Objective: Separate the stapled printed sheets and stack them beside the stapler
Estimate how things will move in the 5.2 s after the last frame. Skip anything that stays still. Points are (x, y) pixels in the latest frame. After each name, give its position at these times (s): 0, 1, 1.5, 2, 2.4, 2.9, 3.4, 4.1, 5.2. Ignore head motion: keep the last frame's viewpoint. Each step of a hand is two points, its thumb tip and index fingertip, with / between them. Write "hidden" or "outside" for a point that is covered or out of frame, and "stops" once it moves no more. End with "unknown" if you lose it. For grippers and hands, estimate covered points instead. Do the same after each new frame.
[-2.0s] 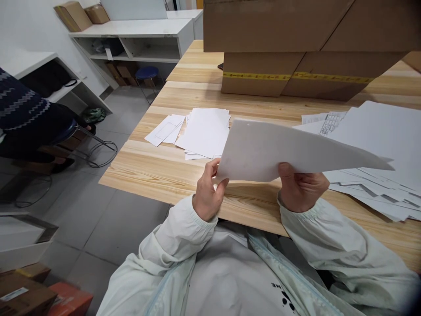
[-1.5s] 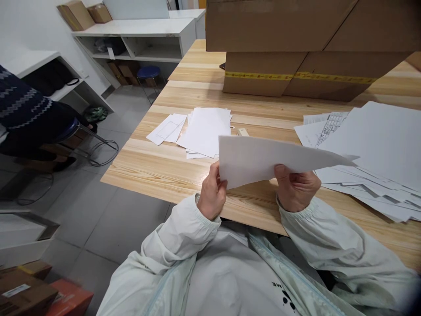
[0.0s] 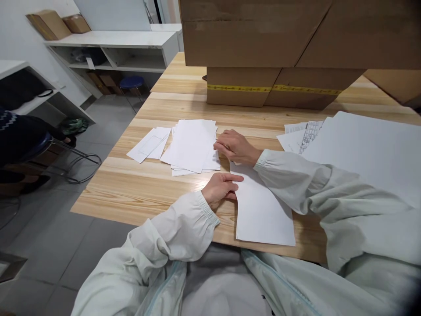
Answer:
white paper sheets, first set: (262, 207) (262, 194) (296, 173) (337, 148) stops
white paper sheets, second set: hidden hidden hidden hidden hidden (194, 145) (192, 144) (191, 144) (218, 181)
sheet printed with a table: hidden hidden hidden hidden hidden (194, 143) (192, 142) (191, 142) (218, 180)
left hand: (239, 188)/(244, 180) (234, 196)/(239, 184) (193, 173)/(198, 157) (198, 167)/(198, 165) (197, 163)/(196, 161) (189, 155)/(192, 153) (188, 157)/(196, 155) (207, 170)/(211, 171) (190, 145)/(215, 157)
right hand: (215, 144)/(218, 151) (279, 197)/(270, 191) unknown

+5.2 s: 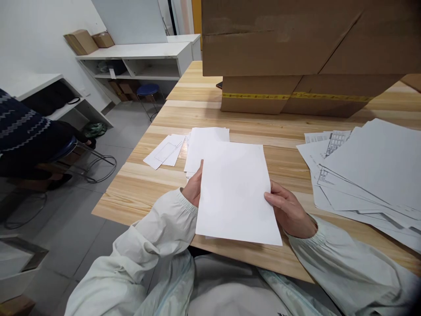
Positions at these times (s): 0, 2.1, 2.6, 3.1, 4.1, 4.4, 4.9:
white paper sheets, second set: (236, 193) hidden (238, 220) (236, 211) (225, 202) (215, 196) (233, 192)
sheet printed with a table: (236, 191) (231, 197) (352, 137) (339, 136) (271, 167) (252, 183) (236, 189)
right hand: (264, 194)/(254, 190) (258, 208)/(251, 204) (345, 159)/(358, 164) (343, 158)/(355, 156) (290, 198)/(284, 179) (278, 208)/(268, 189) (264, 211)/(249, 203)

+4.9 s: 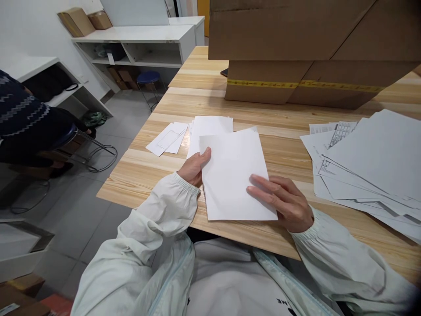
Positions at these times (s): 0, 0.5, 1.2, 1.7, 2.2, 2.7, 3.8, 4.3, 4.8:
white paper sheets, second set: (236, 178) (286, 168) (283, 170) (274, 215) (290, 210) (293, 208) (268, 216) outside (386, 153)
sheet printed with a table: (238, 176) (286, 168) (283, 170) (275, 216) (290, 210) (293, 208) (269, 217) outside hidden
left hand: (212, 145)/(221, 148) (251, 162)/(253, 168) (260, 168)/(254, 165) (259, 194)/(250, 164) (264, 199)/(266, 192) (259, 195)/(264, 188) (238, 201)/(245, 195) (234, 153)/(241, 141) (221, 163)/(223, 152)
right hand: (265, 196)/(252, 188) (271, 188)/(271, 183) (266, 186)/(269, 180) (284, 206)/(278, 197) (301, 203)/(298, 194) (343, 173)/(337, 158) (305, 171)/(299, 151) outside (383, 132)/(368, 116)

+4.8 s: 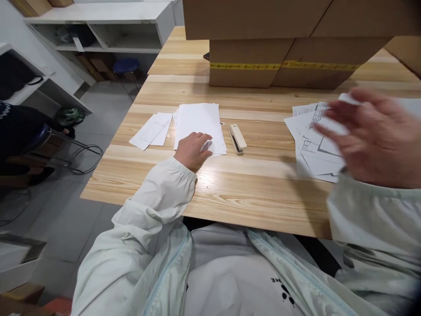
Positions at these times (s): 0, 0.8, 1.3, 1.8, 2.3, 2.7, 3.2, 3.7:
left hand: (209, 152)/(210, 140) (203, 142)/(206, 135) (203, 134)/(204, 138) (206, 132)/(201, 144) (212, 142)/(208, 141) (208, 136)/(206, 143) (208, 138)/(206, 142) (203, 145)/(206, 139)
right hand: (352, 105)/(339, 91) (216, 117)/(213, 116) (206, 138)/(209, 139) (208, 135)/(211, 139) (208, 133)/(212, 140) (210, 133)/(212, 140) (211, 134)/(212, 140) (215, 129)/(216, 128)

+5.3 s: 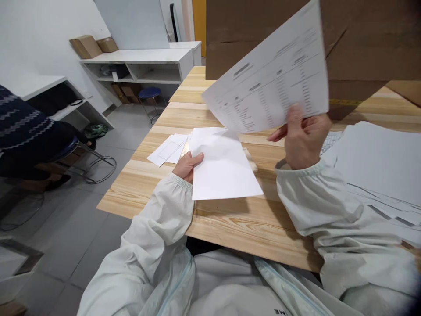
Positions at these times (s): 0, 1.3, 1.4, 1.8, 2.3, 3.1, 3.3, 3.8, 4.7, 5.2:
white paper sheets, third set: (222, 165) (221, 169) (218, 166) (223, 163) (214, 161) (269, 180) (277, 183) (285, 188) (285, 186) (279, 176)
sheet printed with columns: (276, 81) (268, 78) (267, 78) (286, 93) (214, 159) (269, 180) (277, 183) (285, 188) (285, 186) (279, 176)
left hand: (208, 154)/(208, 148) (207, 154)/(211, 152) (203, 150)/(209, 150) (201, 148)/(209, 145) (191, 141)/(200, 140) (253, 182)/(250, 177) (256, 180)/(253, 177) (271, 184)/(262, 179) (273, 182)/(256, 161) (262, 175)/(244, 150)

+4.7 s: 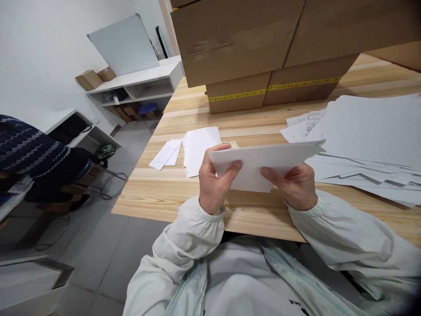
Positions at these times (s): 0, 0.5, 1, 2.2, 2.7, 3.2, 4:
white paper sheets, third set: (260, 165) (253, 158) (261, 164) (265, 166) (267, 153) (281, 203) (285, 199)
sheet printed with columns: (260, 165) (253, 158) (261, 164) (265, 166) (267, 153) (281, 203) (285, 199)
left hand: (243, 162)/(230, 148) (232, 158)/(217, 140) (238, 160)/(226, 146) (236, 160)/(233, 150) (227, 156)/(236, 156) (255, 196)/(258, 189) (251, 186)/(256, 181)

